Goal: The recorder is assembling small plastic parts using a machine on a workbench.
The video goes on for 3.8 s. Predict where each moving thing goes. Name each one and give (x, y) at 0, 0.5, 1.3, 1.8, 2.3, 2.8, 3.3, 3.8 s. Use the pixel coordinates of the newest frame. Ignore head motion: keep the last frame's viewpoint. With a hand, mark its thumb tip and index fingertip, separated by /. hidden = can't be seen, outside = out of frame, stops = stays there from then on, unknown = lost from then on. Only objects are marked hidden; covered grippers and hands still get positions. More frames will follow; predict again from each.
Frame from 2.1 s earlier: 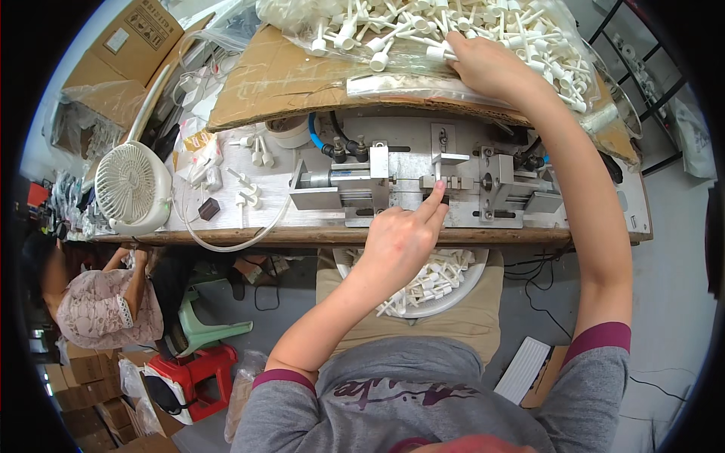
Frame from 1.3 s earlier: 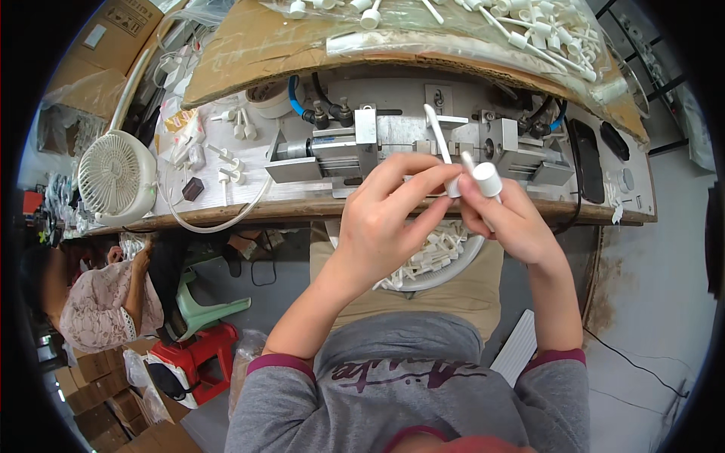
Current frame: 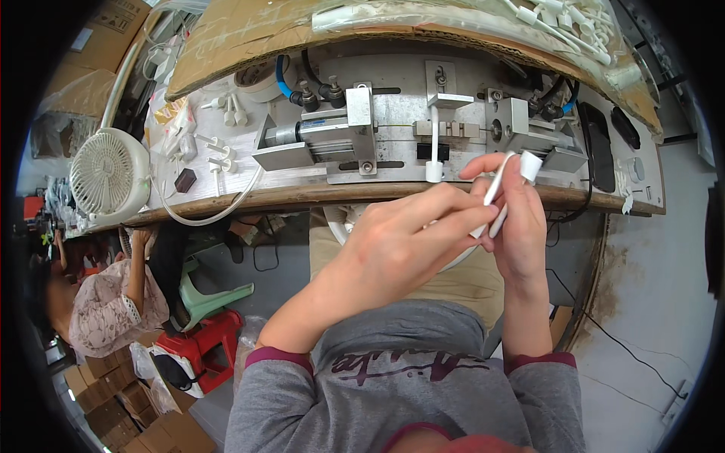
white plastic capped stem: (491, 195) (435, 117) hidden hidden hidden hidden hidden hidden
white plastic capped stem: (523, 176) (558, 205) (436, 139) (436, 118) (425, 181) hidden hidden hidden
white plastic capped stem: hidden hidden hidden outside (511, 112) (450, 144) (437, 119) (422, 196)
white plastic capped stem: hidden hidden hidden hidden (525, 160) (510, 180) (547, 149) (467, 158)
left hand: (467, 246)/(490, 210) (436, 186)/(442, 160) (426, 183)/(438, 167) (429, 174)/(436, 163) (468, 185)/(466, 117) (438, 193)/(455, 162) (434, 186)/(439, 162) (401, 8)/outside
right hand: (517, 156)/(474, 175) (506, 182)/(497, 170) outside outside (503, 92)/(490, 107) (522, 140)/(499, 155) (547, 177)/(548, 132) (465, 198)/(473, 174)

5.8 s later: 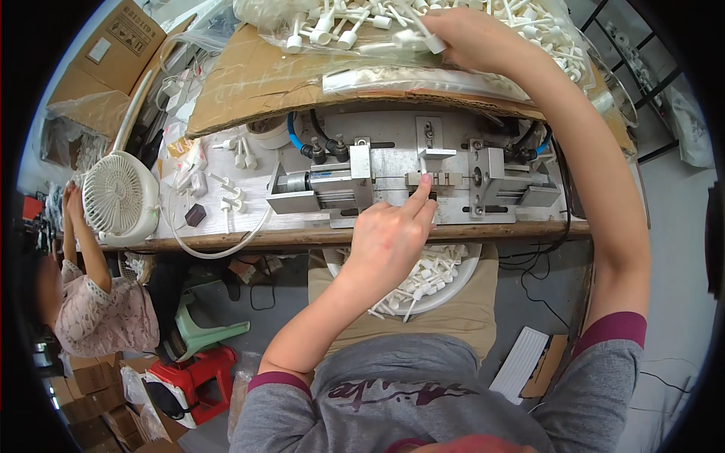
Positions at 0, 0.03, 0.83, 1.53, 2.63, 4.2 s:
bunch of white plastic capped stems: (428, 37) (429, 36) (472, 180) (520, 201) (499, 213) hidden
white plastic capped stem: hidden hidden (443, 208) (425, 168) hidden hidden
left hand: (426, 226)/(427, 209) (426, 226)/(427, 209) (444, 241)/(447, 195) (429, 226)/(430, 207) (434, 245)/(436, 220) (427, 226)/(428, 208)
right hand: (441, 46)/(435, 36) (439, 44)/(435, 34) (463, 142)/(444, 170) (508, 197)/(500, 202) (484, 206)/(488, 186) (526, 208)/(522, 171)

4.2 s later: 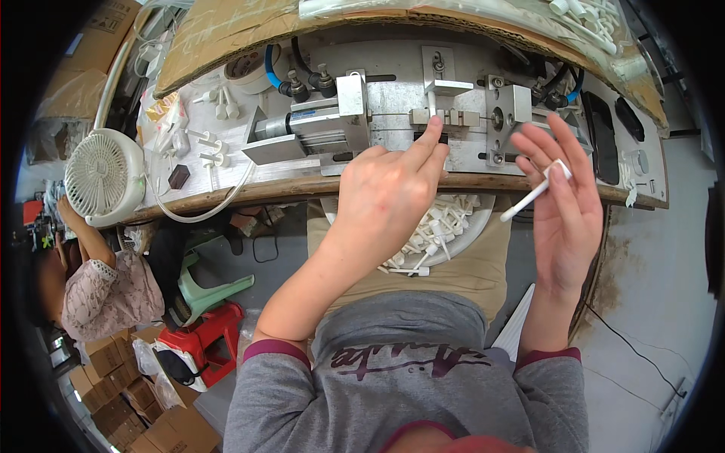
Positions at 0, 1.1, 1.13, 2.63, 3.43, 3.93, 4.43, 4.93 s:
white plastic capped stem: (536, 191) (437, 103) (434, 102) hidden hidden hidden hidden hidden
white plastic capped stem: hidden outside outside (432, 104) hidden hidden hidden hidden
white plastic capped stem: hidden hidden hidden (409, 159) (437, 114) (434, 105) (441, 191) hidden
bunch of white plastic capped stems: hidden hidden hidden hidden hidden outside outside (537, 78)
left hand: (434, 173)/(436, 153) (432, 175)/(436, 154) (432, 171)/(435, 149) (401, 207)/(401, 141) (432, 182)/(437, 159) (431, 172)/(433, 155) (445, 203)/(447, 168) (424, 172)/(434, 108)
right hand: (557, 163)/(550, 117) outside outside (457, 176)/(452, 160) outside outside outside (515, 60)/(482, 50)

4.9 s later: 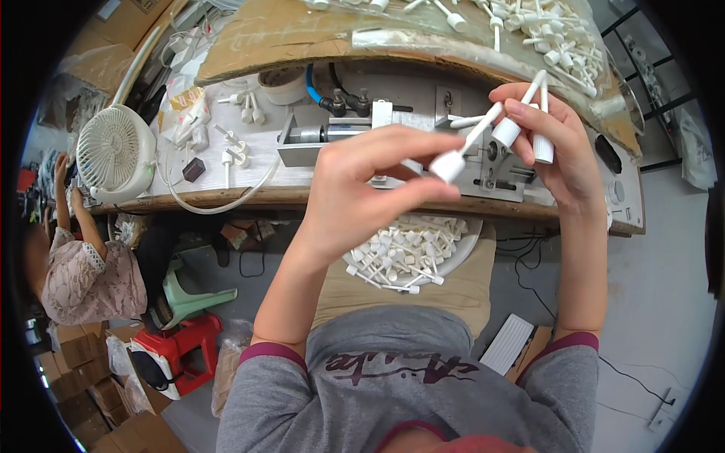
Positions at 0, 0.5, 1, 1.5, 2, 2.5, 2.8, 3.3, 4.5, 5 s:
bunch of white plastic capped stems: (529, 119) (526, 182) (494, 198) (519, 199) hidden hidden hidden hidden hidden hidden
white plastic capped stem: (462, 149) (442, 137) (435, 172) hidden hidden hidden hidden hidden hidden hidden
white plastic capped stem: hidden hidden (477, 217) (441, 137) (441, 150) hidden hidden hidden hidden hidden
white plastic capped stem: hidden hidden hidden hidden (432, 173) (442, 140) (440, 136) hidden hidden hidden
white plastic capped stem: hidden hidden hidden hidden (495, 229) (513, 216) (513, 216) (456, 145) (438, 187) hidden
white plastic capped stem: hidden hidden hidden hidden hidden hidden hidden hidden (505, 82) (442, 149)
left hand: (440, 185)/(454, 136) (437, 195)/(442, 175) (464, 239)/(481, 203) (436, 193)/(442, 173) (466, 219)/(473, 192) (430, 198)/(440, 176) (434, 194)/(439, 173) (451, 196)/(458, 158) (457, 89)/(456, 68) (490, 20)/(486, 19)
right hand: (514, 105)/(490, 96) (538, 145)/(519, 163) (476, 169)/(470, 180) (523, 175)/(501, 163) (480, 197)/(457, 177) (524, 195)/(494, 199) (536, 191)/(496, 198) (502, 87)/(487, 91) (504, 102)/(511, 78) (444, 199)/(447, 185)

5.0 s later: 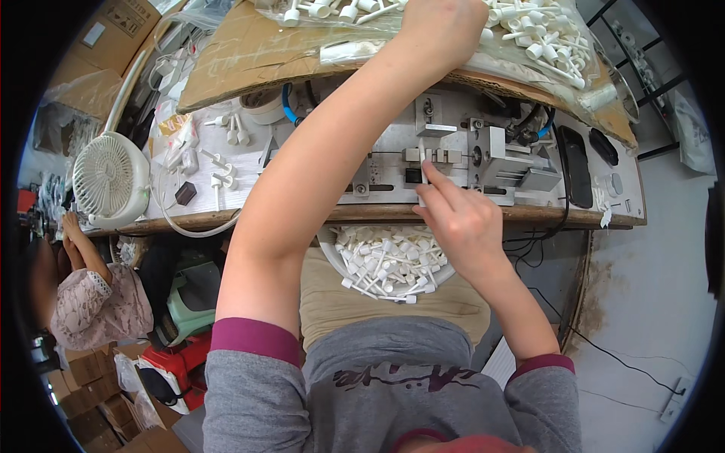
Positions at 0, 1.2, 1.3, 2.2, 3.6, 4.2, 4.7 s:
white plastic capped stem: hidden (423, 182) (423, 180) (423, 144) hidden hidden hidden
white plastic capped stem: hidden hidden hidden hidden (466, 196) (423, 182) (380, 183)
white plastic capped stem: hidden hidden hidden hidden (500, 224) (462, 206) (422, 165)
left hand: (465, 19)/(462, 18) (413, 224)/(429, 194) (414, 220)/(428, 193) (423, 205)/(423, 185) (445, 216)/(444, 181) (430, 208)/(447, 188) (388, 215)/(375, 181)
right hand: (430, 209)/(432, 195) (520, 29)/outside (508, 31)/outside outside (461, 205)/(481, 180) (439, 236)/(444, 204) (433, 210)/(429, 190)

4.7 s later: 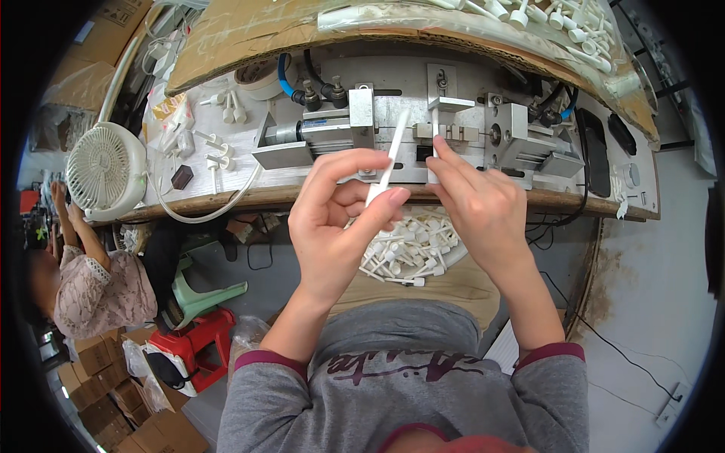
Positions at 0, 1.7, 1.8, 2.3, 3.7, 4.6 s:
white plastic capped stem: (389, 162) (439, 146) (444, 158) hidden hidden hidden
bunch of white plastic capped stems: hidden outside outside (523, 156) (522, 166) (503, 197)
white plastic capped stem: hidden hidden hidden (438, 128) (438, 183) hidden
white plastic capped stem: hidden hidden hidden hidden (475, 194) (437, 148)
left hand: (397, 198)/(382, 160) (439, 186)/(446, 160) (444, 190)/(451, 159) (445, 137)/(445, 118) (456, 240)/(473, 202) (473, 248)/(478, 203)
right hand: (446, 191)/(443, 169) outside outside (508, 158)/(506, 139) (531, 159)/(510, 152) (479, 211)/(488, 174)

